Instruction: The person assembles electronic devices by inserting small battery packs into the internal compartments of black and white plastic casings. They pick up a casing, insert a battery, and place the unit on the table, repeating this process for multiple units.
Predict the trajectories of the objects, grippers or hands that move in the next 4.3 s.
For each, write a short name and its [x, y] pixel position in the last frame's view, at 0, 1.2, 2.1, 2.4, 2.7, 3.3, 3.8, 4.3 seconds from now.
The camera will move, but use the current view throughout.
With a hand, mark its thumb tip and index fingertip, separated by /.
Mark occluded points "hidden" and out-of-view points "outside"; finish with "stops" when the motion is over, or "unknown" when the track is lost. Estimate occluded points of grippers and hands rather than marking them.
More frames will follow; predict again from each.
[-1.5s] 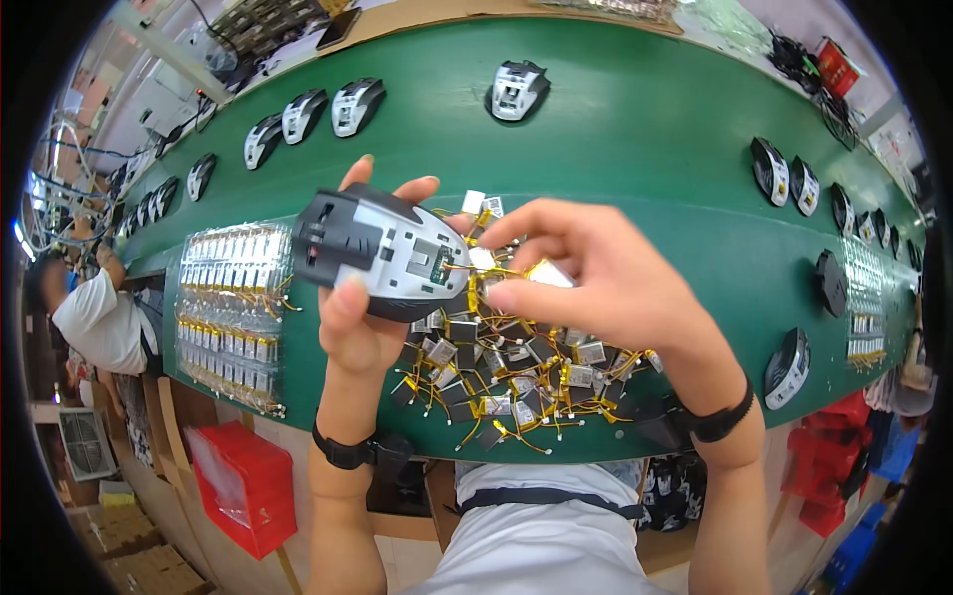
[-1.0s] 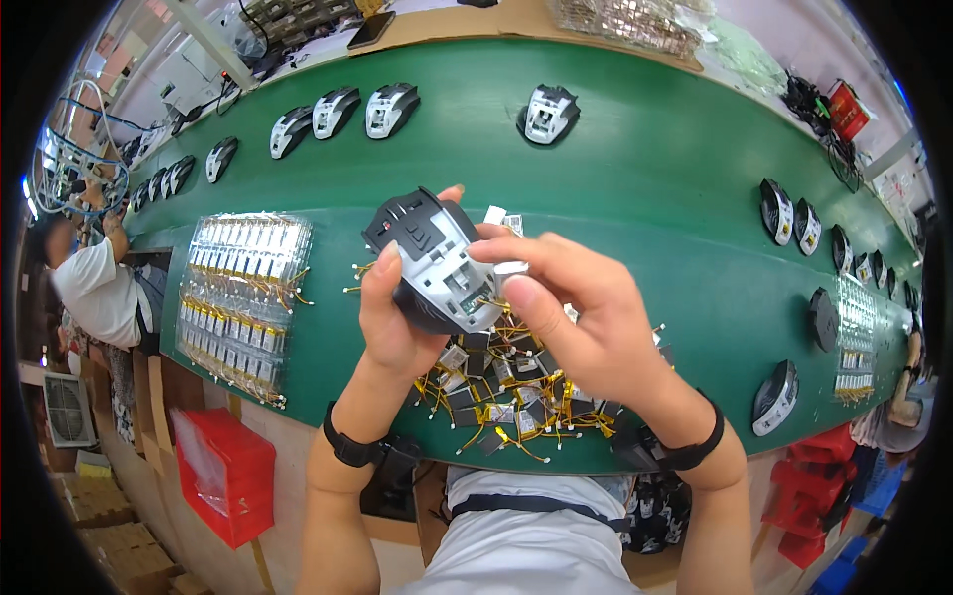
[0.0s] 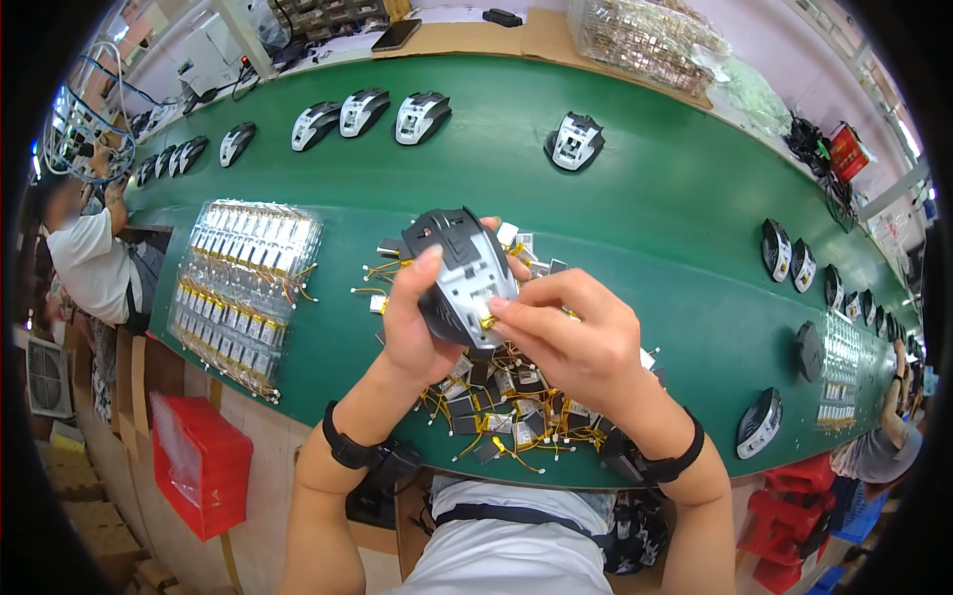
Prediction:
black and white mouse casing: [462, 280] [460, 255] [650, 242] [646, 239] [652, 238] [717, 224] stops
black and white mouse casing: [575, 141] [575, 141] [575, 141] [575, 141] [575, 141] [604, 149] [613, 110] [434, 223]
small silver battery with wires: [484, 309] [510, 257] [663, 265] [661, 263] [664, 269] [719, 234] stops
left hand: [424, 252]/[492, 225] [430, 213]/[492, 214] [613, 190]/[655, 197] [606, 186]/[650, 194] [631, 196]/[664, 203] [670, 179]/[640, 163] [637, 123]/[596, 102] [402, 220]/[441, 192]
right hand: [507, 333]/[509, 308] [540, 335]/[524, 277] [668, 336]/[678, 287] [677, 335]/[683, 291] [686, 335]/[693, 296] [645, 356]/[645, 338] [618, 329]/[617, 317] [536, 285]/[548, 279]

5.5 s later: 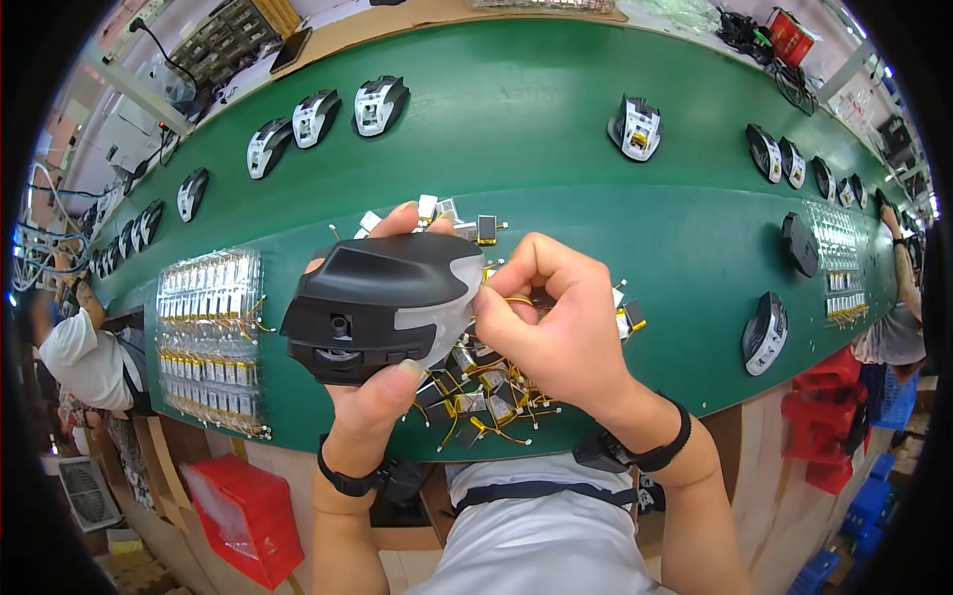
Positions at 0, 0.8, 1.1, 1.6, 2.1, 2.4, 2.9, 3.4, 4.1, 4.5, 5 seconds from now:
black and white mouse casing: [384, 306] [413, 305] [421, 295] [396, 272] [405, 275] [420, 287] [430, 284] [405, 267] [419, 278] [420, 277] [447, 291]
left hand: [412, 371]/[352, 214] [438, 366]/[388, 236] [441, 356]/[395, 226] [405, 325]/[387, 199] [425, 329]/[396, 201] [446, 341]/[407, 217] [448, 335]/[414, 211] [409, 316]/[392, 192] [445, 329]/[407, 200] [427, 334]/[407, 204] [465, 343]/[431, 210]
right hand: [474, 301]/[499, 302] [482, 305]/[508, 305] [487, 298]/[510, 296] [479, 280]/[490, 273] [484, 289]/[500, 288] [485, 296]/[504, 294] [491, 289]/[505, 293] [477, 276]/[488, 262] [488, 287]/[503, 274] [483, 288]/[480, 272] [492, 287]/[479, 274]

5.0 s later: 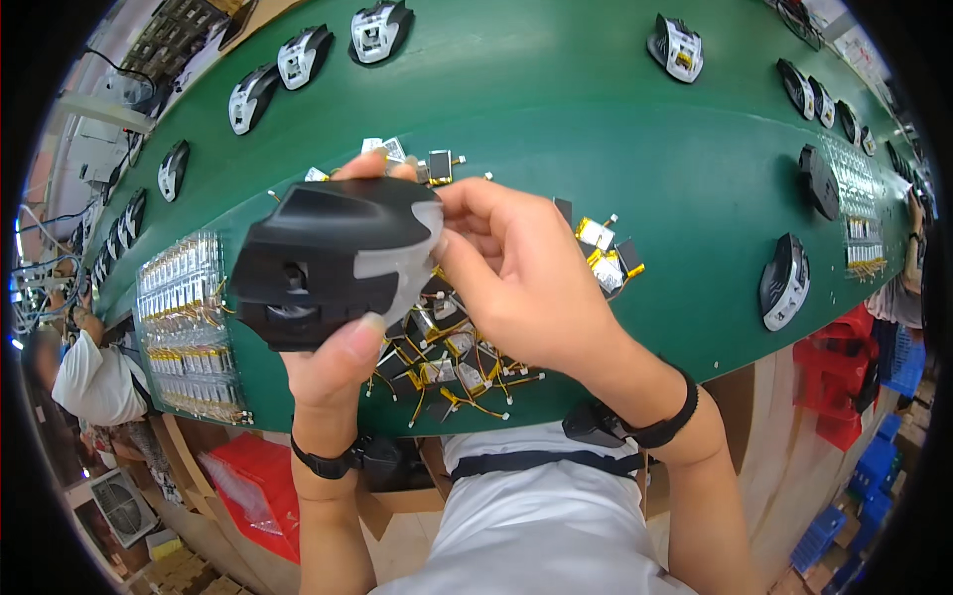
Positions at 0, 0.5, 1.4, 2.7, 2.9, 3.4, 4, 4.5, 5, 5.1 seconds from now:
black and white mouse casing: [338, 262] [328, 223] [352, 238] [373, 246] [365, 251] [306, 251] [344, 251] [496, 51] [594, 35] [594, 35]
black and white mouse casing: [380, 31] [380, 31] [380, 31] [380, 31] [380, 31] [380, 31] [380, 31] [380, 31] [449, 14] [454, 13]
small silver battery with wires: hidden hidden [411, 237] [413, 282] [408, 284] [339, 259] [394, 272] [509, 87] [596, 44] [596, 44]
left hand: [372, 327]/[339, 157] [281, 239]/[333, 151] [279, 211]/[353, 170] [295, 207]/[379, 179] [286, 208]/[372, 180] [242, 228]/[309, 193] [277, 215]/[347, 183] outside/[498, 19] [511, 10]/outside outside
right hand: [438, 237]/[425, 222] [429, 295]/[444, 286] [422, 255]/[403, 206] [450, 304]/[434, 288] [463, 308]/[434, 291] [397, 307]/[363, 278] [464, 284]/[405, 280] [593, 210]/[584, 193] [511, 238]/[513, 218] [501, 238]/[504, 221]

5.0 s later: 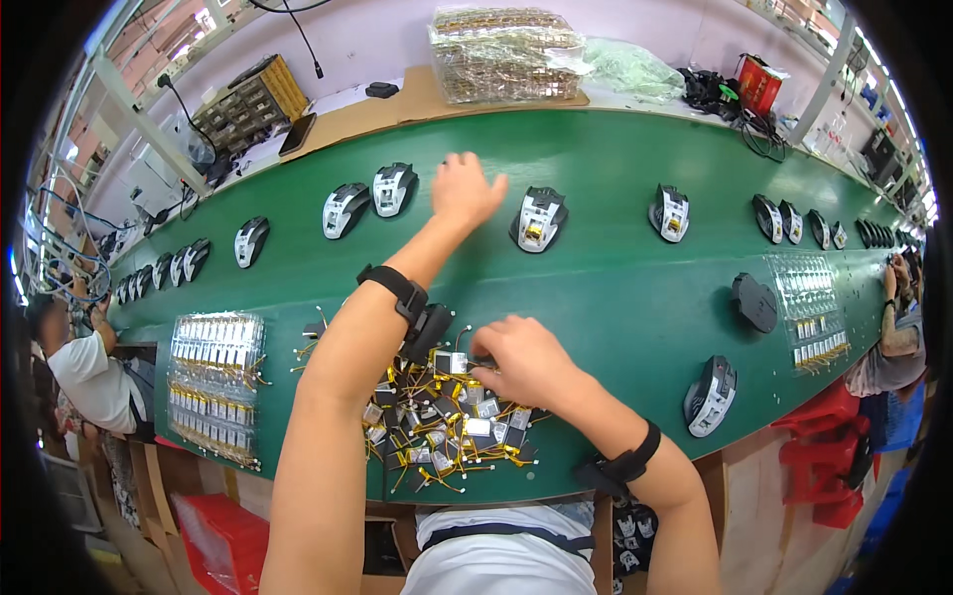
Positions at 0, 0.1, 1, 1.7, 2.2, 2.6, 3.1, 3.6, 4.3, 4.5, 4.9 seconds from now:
black and white mouse casing: [463, 181] [464, 181] [436, 225] [402, 355] [380, 421] [366, 421] [366, 409] [380, 398] [421, 384] [435, 388] [432, 387]
small silver battery with wires: [451, 361] [451, 361] [455, 360] [464, 429] hidden hidden hidden hidden [459, 422] [459, 407] [459, 401]
left hand: [504, 185]/[468, 170] [480, 171]/[439, 156] [416, 207]/[440, 207] [390, 405]/[382, 297] [421, 465]/[319, 351] [420, 483]/[320, 355] [403, 474]/[334, 344] [414, 443]/[373, 330] [394, 405]/[425, 339] [408, 397]/[443, 350] [410, 391]/[443, 357]
right hand: [482, 368]/[485, 354] [475, 368]/[478, 356] [479, 347]/[473, 352] [475, 404]/[483, 397] [448, 417]/[468, 414] [427, 407]/[446, 406] [435, 407]/[442, 392] [454, 413]/[457, 398] [456, 428]/[456, 395] [462, 406]/[456, 372] [463, 426]/[461, 387]

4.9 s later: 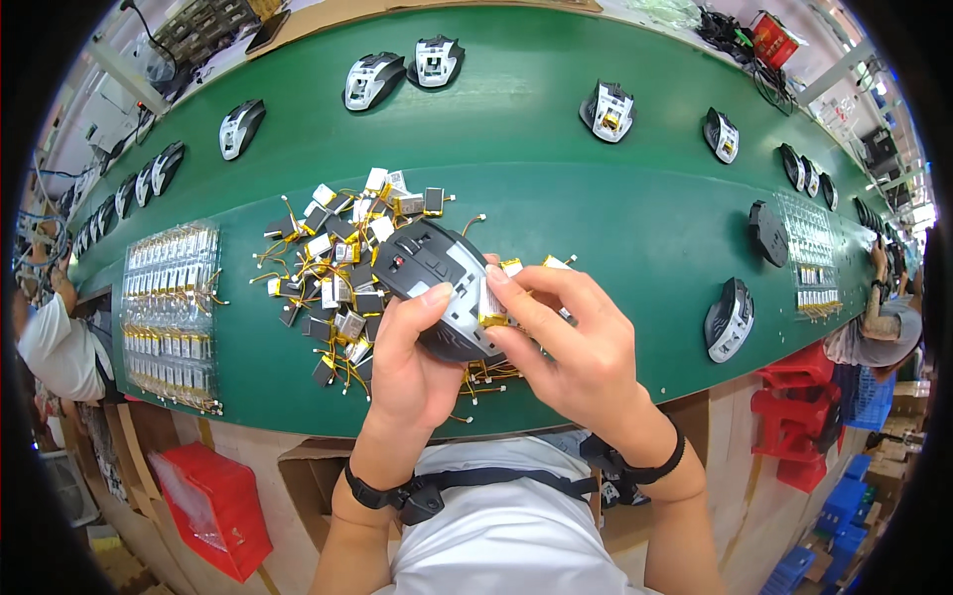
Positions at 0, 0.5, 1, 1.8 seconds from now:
small silver battery with wires: [493, 300] [484, 336] [481, 337] [484, 299]
left hand: [427, 288]/[464, 246] [405, 276]/[467, 248] [415, 285]/[463, 239] [382, 253]/[461, 228]
right hand: [494, 336]/[499, 280] [518, 370]/[502, 346] [518, 368]/[528, 349] [538, 356]/[514, 329]

